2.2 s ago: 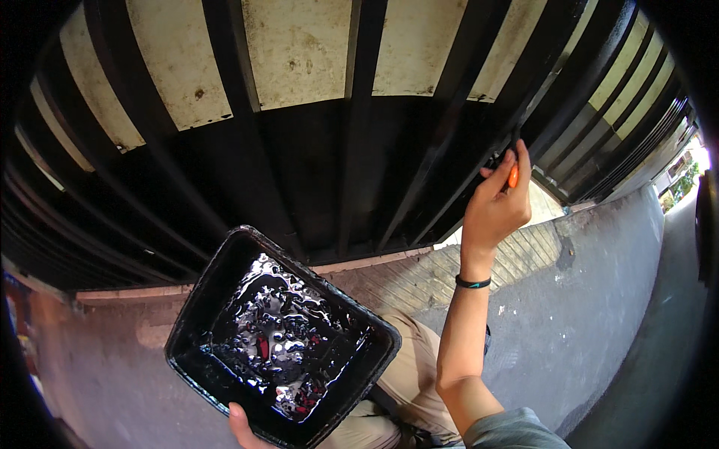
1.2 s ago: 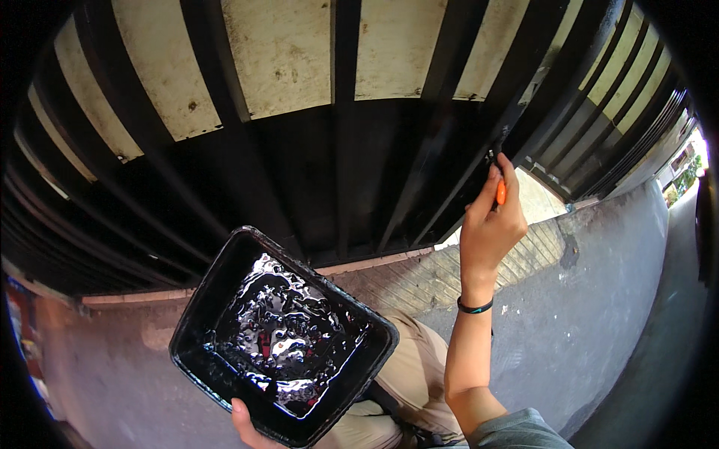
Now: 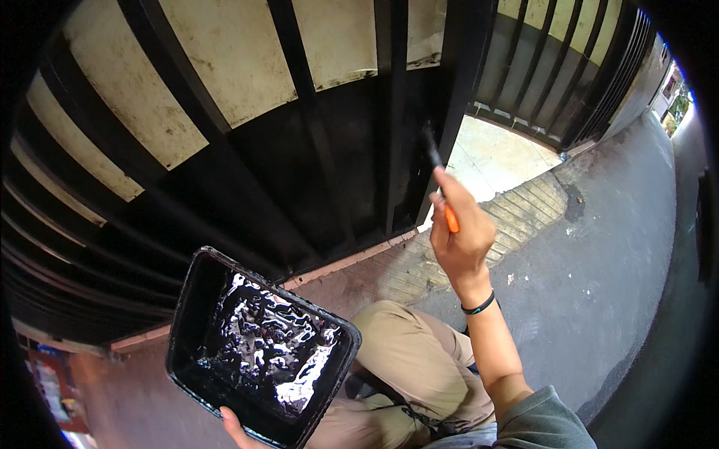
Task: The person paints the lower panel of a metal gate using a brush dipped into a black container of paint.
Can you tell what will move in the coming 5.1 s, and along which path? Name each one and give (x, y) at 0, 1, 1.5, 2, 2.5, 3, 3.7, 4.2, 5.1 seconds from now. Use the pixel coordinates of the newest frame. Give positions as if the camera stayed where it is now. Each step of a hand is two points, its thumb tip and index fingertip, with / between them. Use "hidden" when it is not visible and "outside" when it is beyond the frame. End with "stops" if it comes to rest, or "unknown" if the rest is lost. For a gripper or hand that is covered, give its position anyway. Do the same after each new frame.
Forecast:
black square plastic paint container: (262, 348) (260, 351) (293, 338) (432, 319) hidden hidden hidden hidden hidden
paintbrush with orange-tipped handle: (439, 176) (425, 148) (456, 161) (470, 236) (633, 330) hidden hidden hidden hidden
left hand: (219, 406)/(229, 376) (219, 407)/(232, 376) (240, 404)/(239, 362) (371, 387)/(366, 350) unknown
right hand: (431, 192)/(439, 169) (419, 180)/(425, 155) (445, 187)/(448, 162) (484, 241)/(476, 234) (677, 334)/(668, 343) unknown

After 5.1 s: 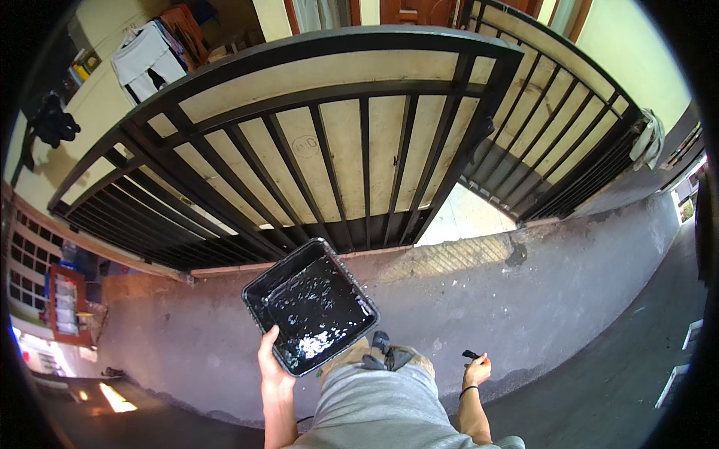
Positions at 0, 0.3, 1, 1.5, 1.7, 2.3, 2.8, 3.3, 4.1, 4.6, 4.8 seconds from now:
black square plastic paint container: (310, 306) (308, 288) (282, 278) (280, 280) (286, 284) (288, 323) (308, 356) (298, 365) (263, 396) (366, 388) (456, 371)
paintbrush with orange-tipped handle: (475, 357) (467, 377) (471, 313) (472, 309) (472, 312) (467, 330) (478, 353) (474, 352) (474, 387) (489, 411) (502, 410)
left hand: (273, 328)/(286, 315) (269, 306)/(284, 296) (259, 299)/(268, 289) (264, 302)/(269, 289) (268, 305)/(276, 292) (271, 343)/(276, 325) (291, 377)/(295, 359) (283, 388)/(285, 367) (251, 413)/(253, 397) (342, 407)/(341, 386) (434, 390)/(429, 368)
right hand: (486, 353)/(478, 359) (480, 373)/(473, 378) (480, 305)/(474, 315) (479, 298)/(477, 310) (478, 301)/(475, 313) (472, 312)/(469, 322) (471, 322)/(469, 331) (469, 328)/(468, 336) (483, 380)/(479, 386) (502, 407)/(491, 412) (515, 406)/(504, 412)

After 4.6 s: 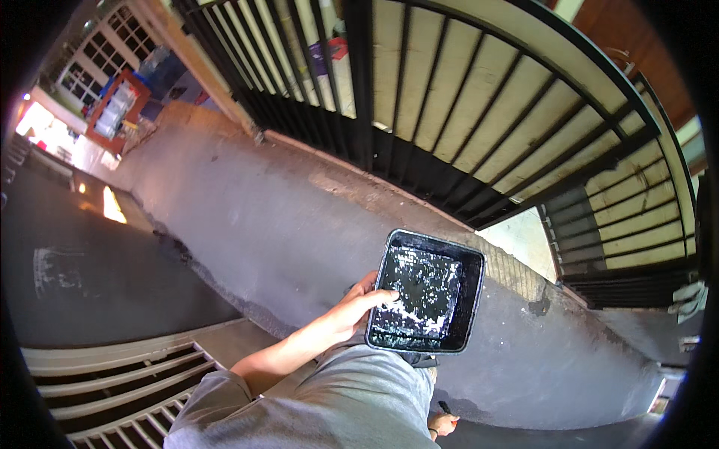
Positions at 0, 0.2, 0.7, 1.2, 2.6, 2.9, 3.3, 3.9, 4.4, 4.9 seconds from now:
black square plastic paint container: (426, 292) (499, 329) (576, 358) (623, 294) (613, 182) (601, 127) (561, 74) (484, 15) outside outside
paintbrush with orange-tipped handle: (447, 412) (454, 419) (476, 438) hidden (641, 190) (624, 132) (576, 73) (495, 8) outside outside
left hand: (393, 297)/(398, 279) (477, 333)/(478, 313) (571, 354)/(565, 343) (619, 291)/(612, 283) (611, 193)/(606, 192) (603, 139)/(596, 136) (566, 88)/(558, 84) (498, 19)/(487, 25) outside outside
right hand: (460, 415)/(447, 415) (466, 425)/(453, 424) (487, 443)/(473, 443) (541, 408)/(531, 415) (644, 185)/(642, 187) (629, 125)/(624, 117) (582, 66)/(568, 58) (502, 12)/(490, 15) outside outside

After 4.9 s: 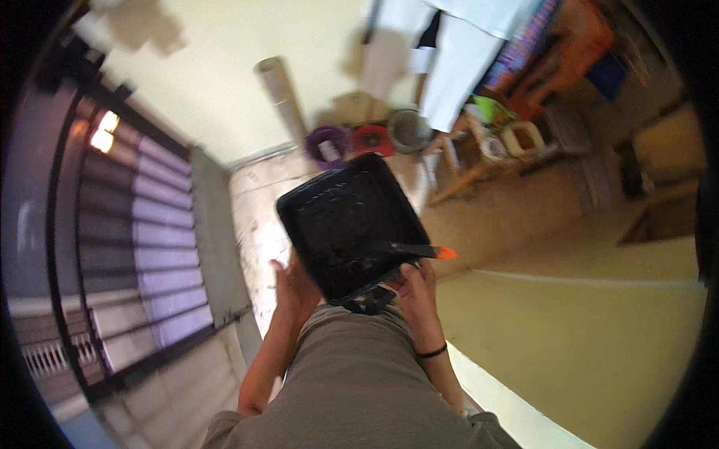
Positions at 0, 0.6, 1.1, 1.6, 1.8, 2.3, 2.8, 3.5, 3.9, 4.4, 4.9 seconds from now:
black square plastic paint container: (355, 229) (472, 152) (412, 91) (379, 106) (382, 114) (363, 173) (288, 243) (261, 333) (269, 357) (275, 356) (275, 358)
paintbrush with orange-tipped handle: (411, 249) (506, 172) (452, 90) (414, 83) (412, 82) (379, 126) (307, 183) (265, 330) (271, 334) (284, 343) (282, 345)
left hand: (262, 259)/(308, 233) (340, 136)/(356, 149) (394, 88)/(377, 106) (384, 117)/(364, 129) (389, 130)/(370, 140) (379, 199)/(361, 202) (299, 276)/(293, 265) (278, 369)/(277, 350) (287, 401)/(280, 375) (290, 400)/(282, 374) (295, 400)/(285, 375)
right hand: (406, 264)/(408, 247) (504, 179)/(496, 175) (467, 101)/(454, 100) (428, 84)/(412, 90) (425, 84)/(403, 92) (401, 76)/(377, 90) (303, 147)/(289, 147) (272, 331)/(258, 329) (284, 337)/(268, 336) (301, 340)/(280, 347) (295, 344)/(280, 345)

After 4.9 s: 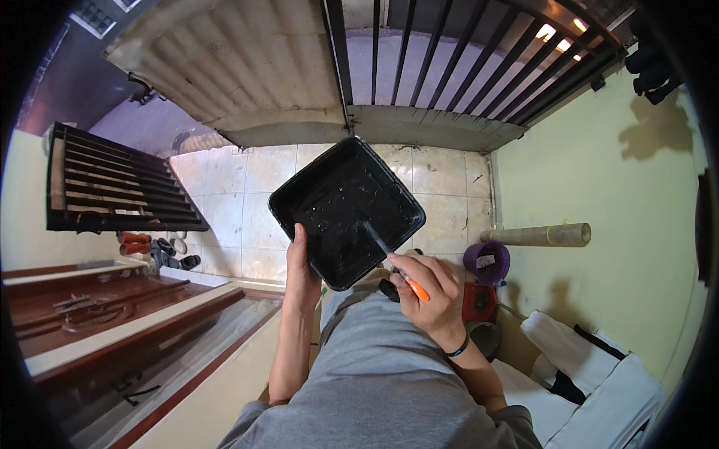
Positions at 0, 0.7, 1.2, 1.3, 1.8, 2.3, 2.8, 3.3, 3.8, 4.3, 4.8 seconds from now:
black square plastic paint container: (347, 212) (346, 210) (351, 173) (346, 172) (322, 160) (318, 168) stops
paintbrush with orange-tipped handle: (393, 259) (413, 225) (437, 152) (439, 132) (380, 127) (362, 117) (363, 126) (357, 122) (357, 118) (358, 113) (359, 112)
left hand: (295, 225)/(321, 212) (300, 221)/(319, 211) (310, 179)/(325, 180) (307, 178)/(321, 181) (305, 170)/(308, 166) (306, 187)/(309, 177) (304, 189)/(307, 180) stops
right hand: (392, 274)/(394, 258) (451, 232)/(433, 224) (475, 154)/(458, 150) (470, 135)/(458, 132) (385, 134)/(381, 127) (365, 120)/(363, 116) (367, 131)/(363, 128) (362, 124)/(357, 121) (360, 120)/(357, 117) (360, 115)/(359, 112) (360, 114)/(359, 111)

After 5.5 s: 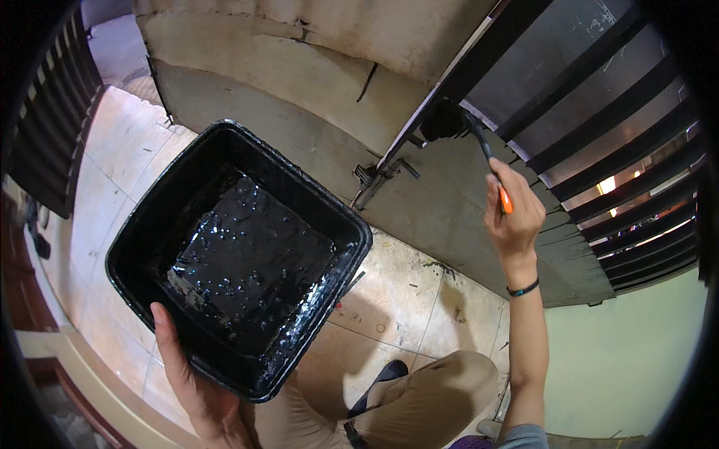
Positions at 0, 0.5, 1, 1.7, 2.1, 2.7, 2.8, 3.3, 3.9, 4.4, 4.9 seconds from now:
paintbrush with orange-tipped handle: (490, 162) (497, 170) (471, 152) (460, 151) (438, 168) (438, 163) (437, 162) (448, 166) (443, 191) (447, 195) (459, 184)
right hand: (490, 177)/(496, 161) (496, 182)/(500, 169) (469, 167)/(473, 152) (460, 167)/(463, 151) (438, 179)/(440, 164) (440, 174)/(443, 161) (437, 172)/(440, 160) (449, 178)/(451, 163) (443, 207)/(445, 190) (444, 213)/(445, 196) (457, 203)/(458, 188)

